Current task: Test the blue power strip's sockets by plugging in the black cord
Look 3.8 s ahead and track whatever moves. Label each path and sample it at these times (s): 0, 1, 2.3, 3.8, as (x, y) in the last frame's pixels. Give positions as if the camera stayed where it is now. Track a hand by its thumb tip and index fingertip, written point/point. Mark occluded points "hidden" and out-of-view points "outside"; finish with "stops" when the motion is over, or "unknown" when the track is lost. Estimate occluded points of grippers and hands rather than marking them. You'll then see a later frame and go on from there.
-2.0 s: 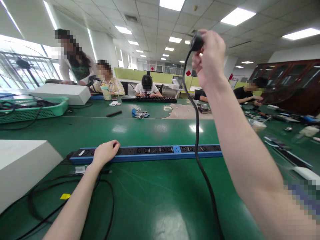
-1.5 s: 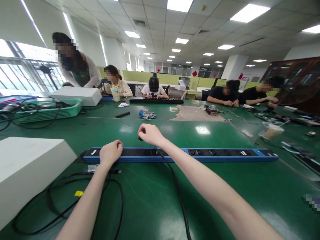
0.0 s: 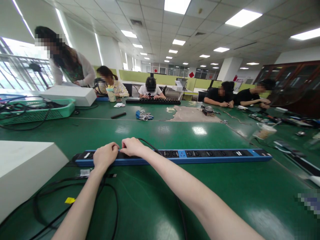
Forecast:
black power cord with plug: (157, 151) (157, 151) (161, 154) (176, 192)
right hand: (121, 151)/(124, 149) (120, 153)/(124, 149) (124, 150)/(125, 149) (131, 151)/(134, 148)

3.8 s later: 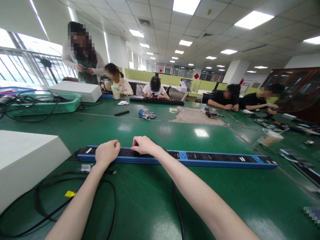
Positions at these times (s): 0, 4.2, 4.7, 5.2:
right hand: (132, 149)/(135, 147) (160, 148)/(165, 151) (159, 151)/(163, 151) (159, 152)/(164, 153)

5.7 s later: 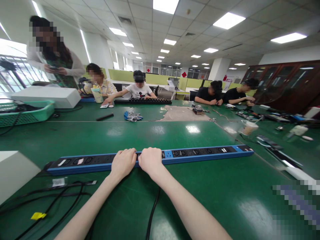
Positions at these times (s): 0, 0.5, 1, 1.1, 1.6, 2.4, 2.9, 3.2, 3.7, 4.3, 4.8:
black power cord with plug: (156, 200) (156, 201) (154, 206) (154, 206) (155, 201) (155, 199) (155, 195) (156, 194) (176, 183) (179, 189) (178, 194)
right hand: (142, 155)/(144, 158) (142, 155)/(145, 158) (143, 155)/(145, 158) (143, 155)/(145, 157) (142, 154)/(145, 157) (142, 153)/(145, 154) (142, 152)/(145, 154) (143, 151)/(146, 153) (171, 141)/(172, 145) (172, 149)/(174, 150) (169, 150)/(171, 149)

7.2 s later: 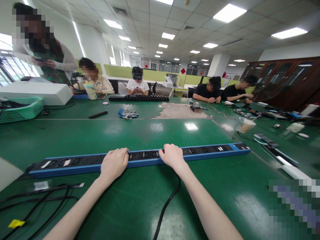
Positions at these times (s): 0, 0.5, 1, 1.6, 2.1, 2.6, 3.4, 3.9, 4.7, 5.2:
black power cord with plug: (171, 196) (171, 197) (170, 200) (170, 185) (205, 185) (196, 192) (195, 194) (196, 193) (197, 193) (194, 196)
left hand: (127, 154)/(129, 154) (127, 154)/(129, 154) (127, 154)/(129, 154) (127, 154)/(129, 154) (127, 154)/(129, 154) (128, 154)/(130, 153) (128, 154)/(130, 153) (128, 154)/(130, 153) (128, 153)/(130, 154) (172, 152)/(172, 150)
right hand: (162, 150)/(166, 152) (162, 149)/(166, 152) (162, 149)/(166, 152) (169, 136)/(173, 143) (197, 141)/(201, 148) (187, 147)/(191, 151) stops

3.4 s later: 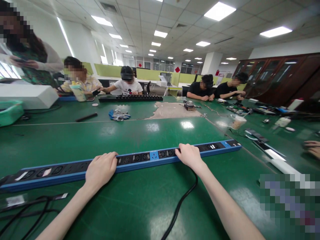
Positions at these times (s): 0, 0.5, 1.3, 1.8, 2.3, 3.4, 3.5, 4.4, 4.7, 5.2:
black power cord with plug: (186, 195) (187, 194) (187, 194) (185, 197) (186, 194) (197, 190) (194, 188) (175, 171) (170, 169) (172, 170)
left hand: (115, 158)/(118, 157) (115, 158)/(118, 157) (115, 158)/(118, 158) (162, 153)/(163, 151) (168, 152)/(168, 152) (168, 152)/(169, 150) (170, 152)/(171, 149) (175, 155)/(178, 151) (175, 156)/(178, 151) (174, 154)/(174, 148)
right hand: (178, 148)/(182, 151) (178, 148)/(182, 151) (178, 148)/(182, 151) (178, 149)/(182, 151) (179, 148)/(182, 151) (202, 140)/(198, 137) (199, 140)/(195, 139) (197, 140)/(199, 142) (194, 141)/(198, 144) (193, 141)/(196, 142)

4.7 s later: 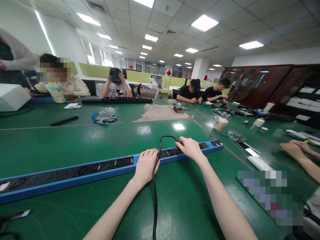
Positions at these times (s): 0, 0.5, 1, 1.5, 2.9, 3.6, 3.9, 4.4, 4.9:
black power cord with plug: (154, 172) (156, 173) (160, 174) (160, 174) (158, 175) (157, 175) (156, 175) (157, 175) (162, 171)
right hand: (177, 142)/(182, 145) (177, 142)/(180, 143) (178, 141)/(182, 144) (178, 141)/(181, 143) (174, 145)/(179, 147) (174, 145)/(178, 146) (173, 145)/(178, 146) (175, 144)/(178, 147) (185, 136)/(186, 138)

